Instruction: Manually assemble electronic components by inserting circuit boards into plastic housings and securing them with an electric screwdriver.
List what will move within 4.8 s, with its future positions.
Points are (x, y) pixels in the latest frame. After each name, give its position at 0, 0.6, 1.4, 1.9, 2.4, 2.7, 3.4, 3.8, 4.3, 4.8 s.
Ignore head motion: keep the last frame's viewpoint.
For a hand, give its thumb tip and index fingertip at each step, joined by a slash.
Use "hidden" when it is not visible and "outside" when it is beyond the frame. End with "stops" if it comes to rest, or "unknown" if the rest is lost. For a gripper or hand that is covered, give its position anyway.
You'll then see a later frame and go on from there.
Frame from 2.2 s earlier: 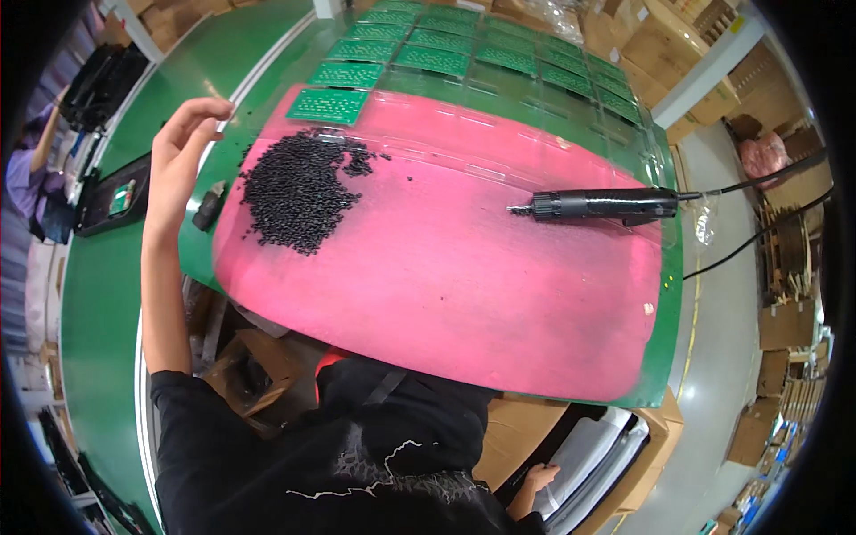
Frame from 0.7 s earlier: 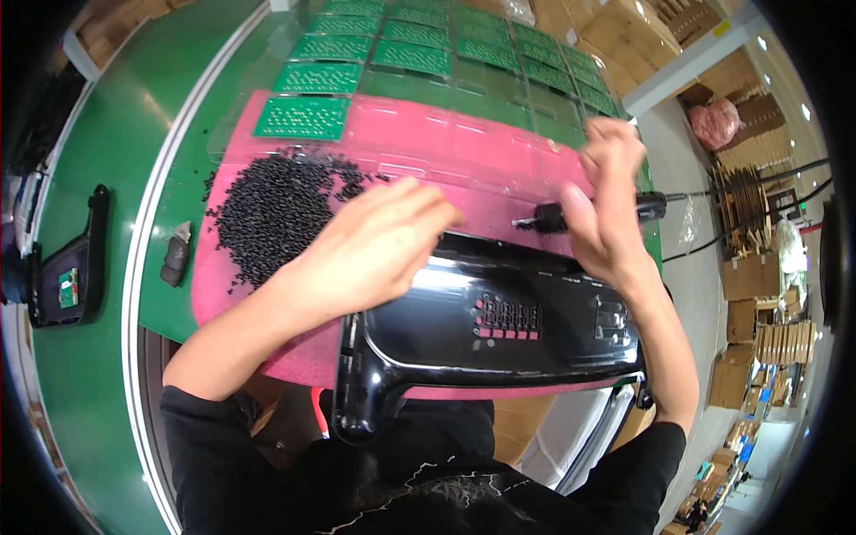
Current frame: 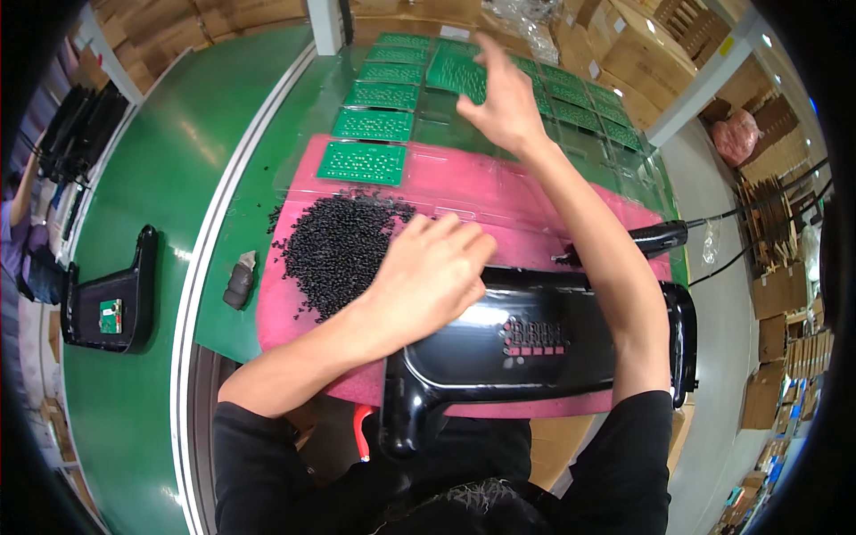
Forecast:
green circuit board: (459, 74) (565, 295) (532, 330) stops
black electric screwdriver: (635, 242) (635, 242) (635, 242) (635, 242) (635, 242) (635, 242) (628, 237) (631, 206) (655, 299) (643, 326)
left hand: (470, 274)/(480, 251) (498, 316)/(525, 240) (471, 356)/(494, 303) (468, 356)/(489, 301) (468, 355)/(492, 302) (468, 353)/(491, 302) (392, 234)/(386, 217) (385, 222)/(385, 217) (500, 303)/(510, 289) (503, 312)/(511, 303)
right hand: (465, 101)/(482, 41) (597, 303)/(617, 268) (569, 362)/(580, 317) (569, 359)/(577, 314) (569, 356)/(577, 314) (568, 357)/(578, 312) (677, 234)/(683, 219) (649, 184)/(636, 169) (737, 302)/(720, 257) (719, 358)/(721, 306)

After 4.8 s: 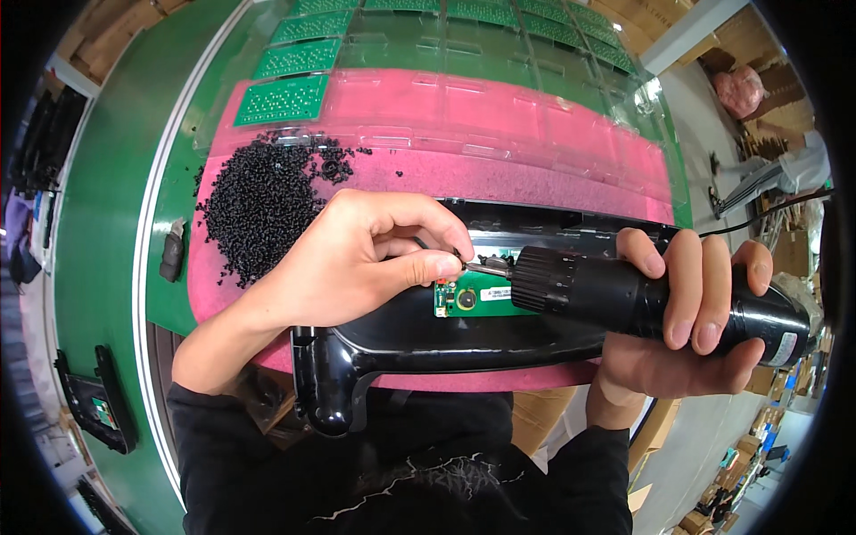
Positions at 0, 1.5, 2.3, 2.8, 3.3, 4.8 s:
black electric screwdriver: (649, 302) (665, 259) (637, 315) (620, 314) (618, 317) (602, 225)
left hand: (450, 266)/(460, 253) (436, 304)/(439, 289) (458, 313)/(457, 289) (449, 292)/(444, 272) (449, 293)/(448, 270) (436, 264)/(432, 249)
right hand: (754, 365)/(762, 281) (693, 258)/(664, 209) (732, 354)/(746, 290) (712, 370)/(731, 303) (711, 381)/(731, 312) (501, 268)/(514, 177)

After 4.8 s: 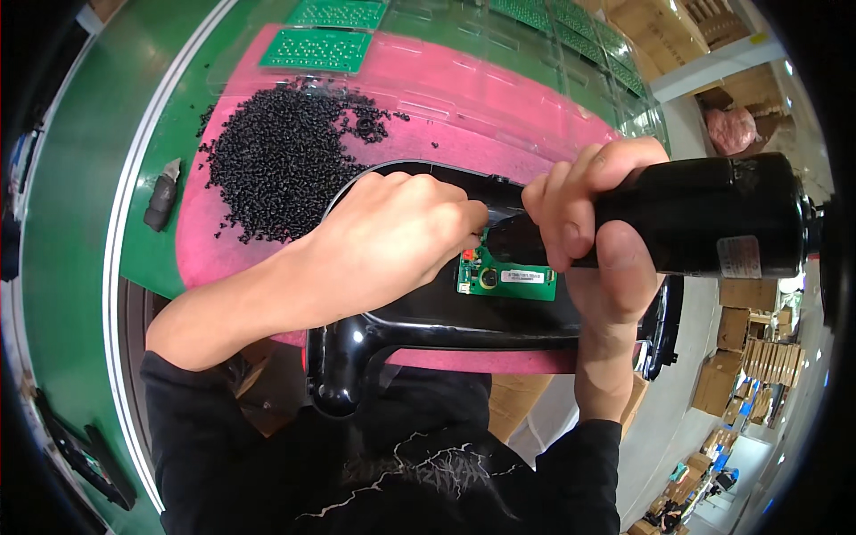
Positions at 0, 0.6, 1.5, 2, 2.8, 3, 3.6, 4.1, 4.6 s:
black electric screwdriver: (649, 221) (644, 288) (648, 309) (642, 319) (640, 310) (644, 328) (640, 315) (638, 329) (648, 326)
left hand: (463, 239)/(459, 224) (474, 255)/(471, 237) (479, 257)/(480, 241) (485, 263)/(487, 255) (469, 240)/(471, 225) (471, 244)/(448, 236) (465, 263)/(465, 241) (457, 266)/(459, 246) (474, 288)/(474, 263)
right hand: (599, 238)/(592, 166) (720, 336)/(713, 261) (751, 356)/(749, 292) (742, 370)/(747, 305) (663, 346)/(657, 263) (635, 406)/(651, 302) (565, 409)/(589, 299) (580, 427)/(596, 316) (723, 392)/(731, 319)

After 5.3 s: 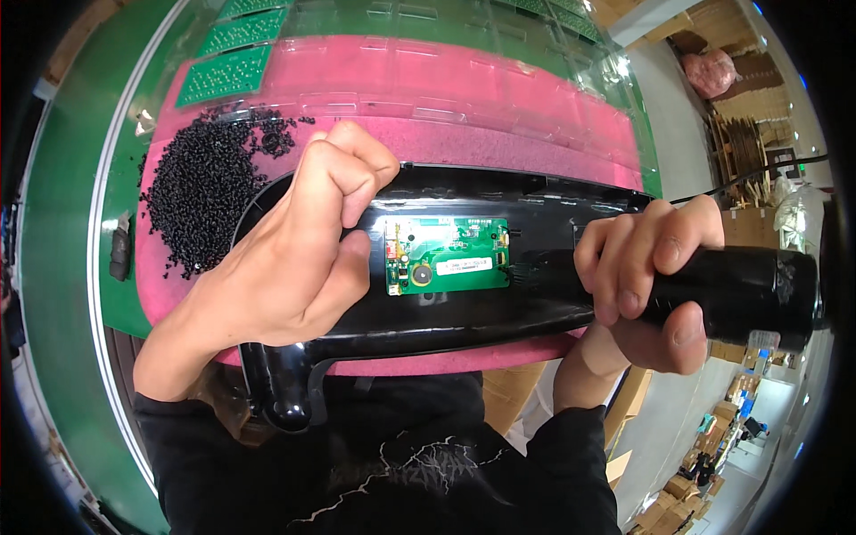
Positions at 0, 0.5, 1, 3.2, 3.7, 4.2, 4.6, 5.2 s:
black plastic housing: (452, 263) (452, 263) (452, 263) hidden (40, 332) stops
black plastic housing: hidden hidden hidden (551, 392) (612, 447) (495, 284) (452, 259) (452, 259)
black electric screwdriver: (669, 285) (661, 283) (652, 218) (588, 137) stops
left hand: (353, 251)/(361, 211) (376, 262)/(399, 253) (380, 270)/(398, 265) (21, 260)/(13, 255) (494, 501)/(553, 444) (332, 394)/(313, 312) (404, 223)/(399, 116) (355, 196)/(388, 151)
right hand: (685, 321)/(671, 237) (647, 368)/(640, 256) (704, 197)/(650, 158) (552, 406)/(552, 405) (687, 455)/(695, 414) (528, 355)/(528, 313) (475, 13)/outside outside

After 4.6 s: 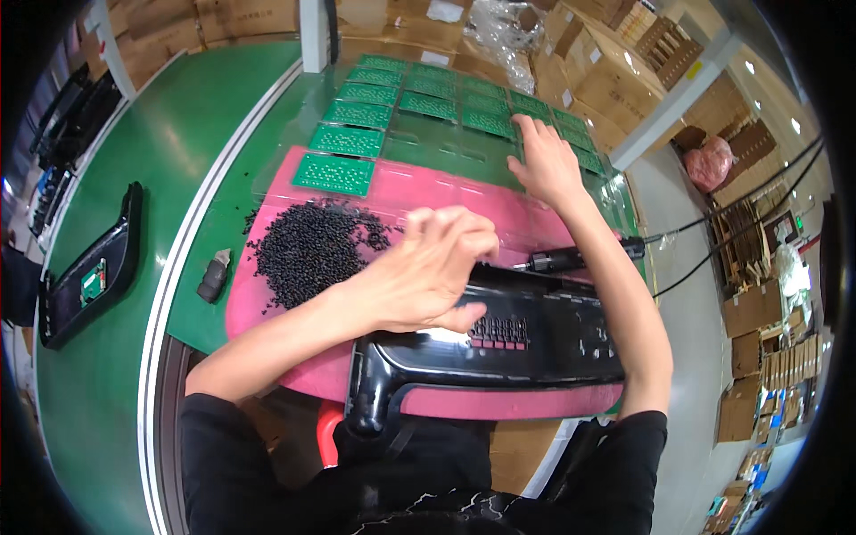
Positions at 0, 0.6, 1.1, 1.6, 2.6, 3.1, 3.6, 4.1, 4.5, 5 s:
green circuit board: (487, 123) (511, 107) (511, 288) (500, 367) (490, 333) stops
black electric screwdriver: (586, 254) (586, 254) (586, 254) (586, 254) (586, 254) (586, 254) (591, 258) (602, 235) (603, 309) (577, 323)
left hand: (466, 308)/(478, 242) (431, 288)/(457, 261) (451, 323)/(476, 255) (440, 384)/(476, 330) (436, 362)/(461, 306) (446, 356)/(468, 303) (358, 238)/(358, 226) (377, 215)/(373, 207) (461, 319)/(461, 308) (458, 329)/(458, 312)
right hand: (516, 161)/(519, 123) (501, 128)/(526, 74) (533, 316)/(559, 263) (534, 405)/(548, 353) (524, 366)/(535, 324) (526, 370)/(541, 319) (639, 254)/(645, 230) (631, 220)/(613, 189) (679, 320)/(677, 271) (635, 364)/(655, 308)

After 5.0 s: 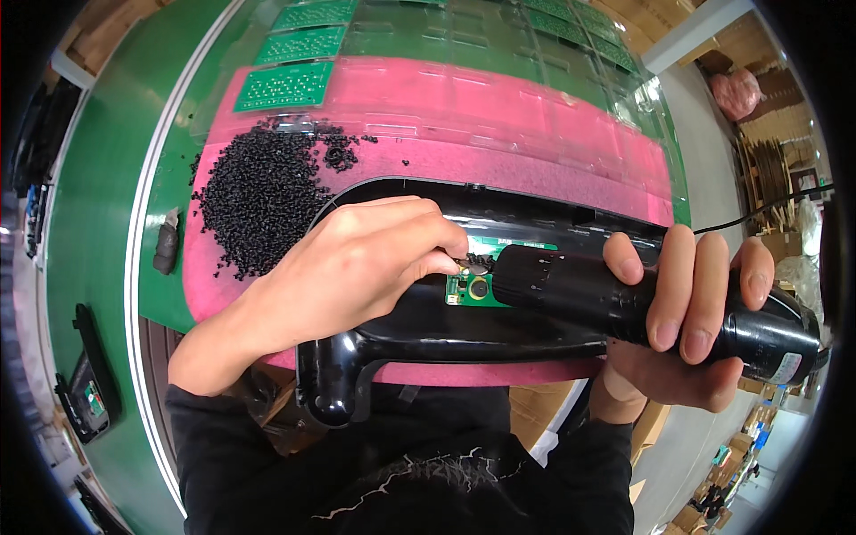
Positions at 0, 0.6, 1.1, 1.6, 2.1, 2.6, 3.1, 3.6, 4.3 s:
black electric screwdriver: (645, 305) (687, 271) (682, 261) (674, 240) (682, 238) (658, 288) (638, 269) (623, 240) (629, 259)
left hand: (455, 274)/(452, 251) (439, 294)/(433, 273) (438, 311)/(443, 289) (439, 303)/(430, 292) (443, 299)/(435, 287) (461, 302)/(456, 280) (451, 285)/(443, 261) (427, 257)/(438, 240) (427, 222)/(414, 221)
right hand: (718, 394)/(756, 294) (765, 288)/(722, 226) (746, 269)/(701, 214) (715, 237)/(669, 183) (715, 237)/(666, 193) (769, 299)/(743, 244) (737, 290)/(719, 205) (703, 267)/(677, 172) (664, 313)/(684, 171)

